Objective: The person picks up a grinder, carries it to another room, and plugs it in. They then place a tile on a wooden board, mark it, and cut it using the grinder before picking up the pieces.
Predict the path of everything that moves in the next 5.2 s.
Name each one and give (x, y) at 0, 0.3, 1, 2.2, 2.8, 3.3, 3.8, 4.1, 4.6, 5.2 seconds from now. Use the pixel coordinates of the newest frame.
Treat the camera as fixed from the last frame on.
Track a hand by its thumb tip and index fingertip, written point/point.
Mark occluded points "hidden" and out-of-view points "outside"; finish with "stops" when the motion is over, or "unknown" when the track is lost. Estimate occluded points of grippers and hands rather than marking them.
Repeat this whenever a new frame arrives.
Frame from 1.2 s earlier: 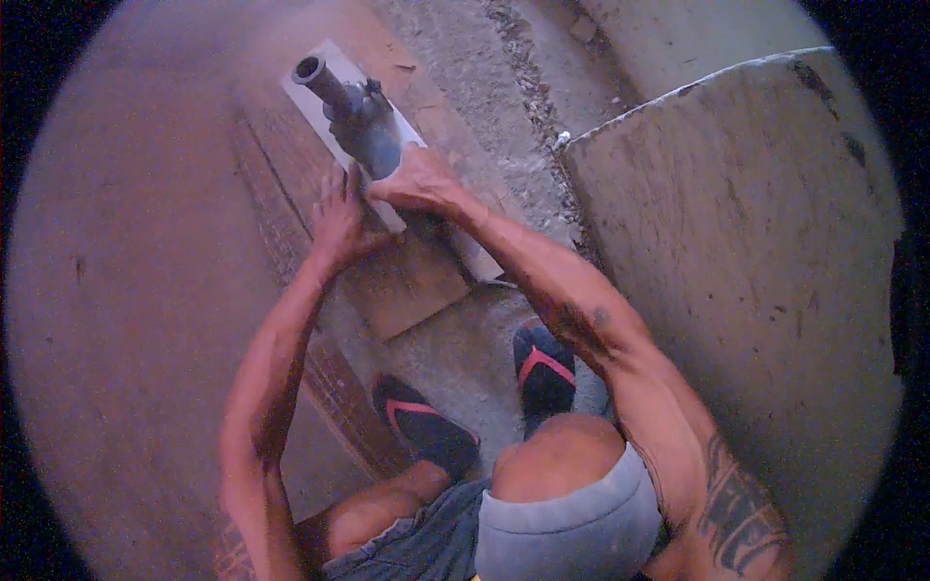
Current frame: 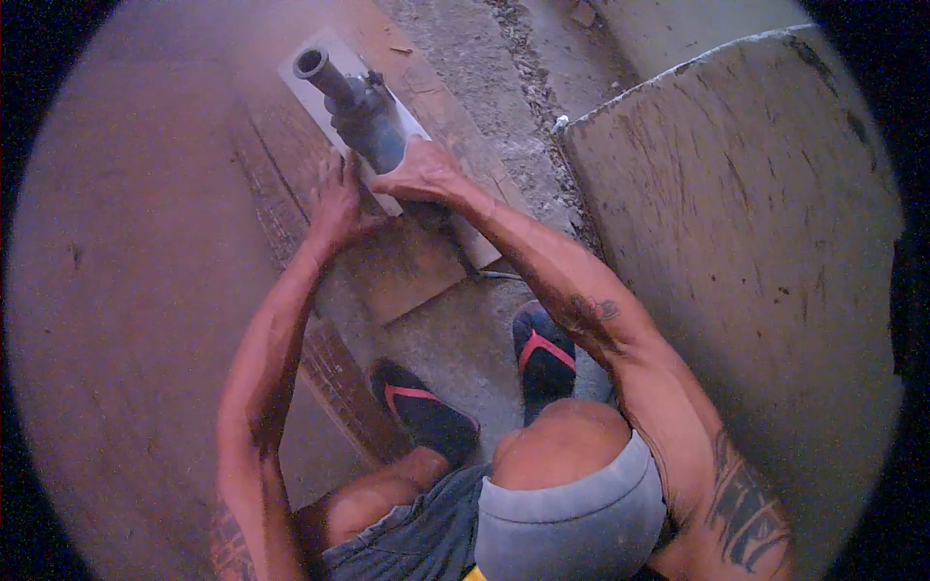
blue-grey angle grinder with side handle: (378, 141) (382, 143) (386, 153) (400, 173) (407, 180) (412, 187) (419, 195) (423, 200) (428, 205) (426, 208)
right hand: (378, 186)/(411, 169) (385, 188)/(417, 172) (392, 200)/(423, 178) (397, 227)/(436, 192) (411, 231)/(442, 199) (422, 236)/(444, 210) (430, 244)/(451, 216) (435, 251)/(457, 223) stops

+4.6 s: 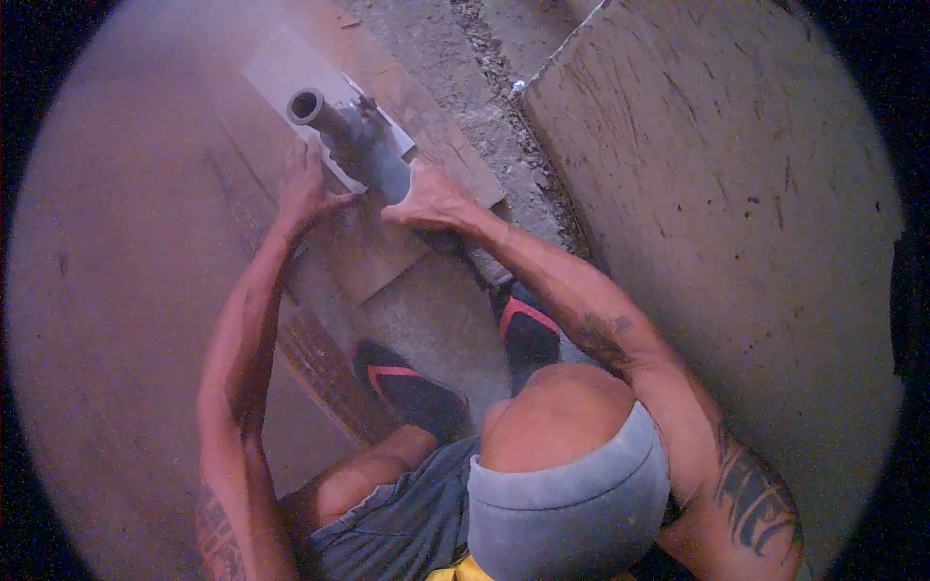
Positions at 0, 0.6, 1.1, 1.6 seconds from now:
right hand: (394, 213)/(419, 181) (392, 215)/(418, 184) (396, 220)/(423, 192) (401, 229)/(430, 197)

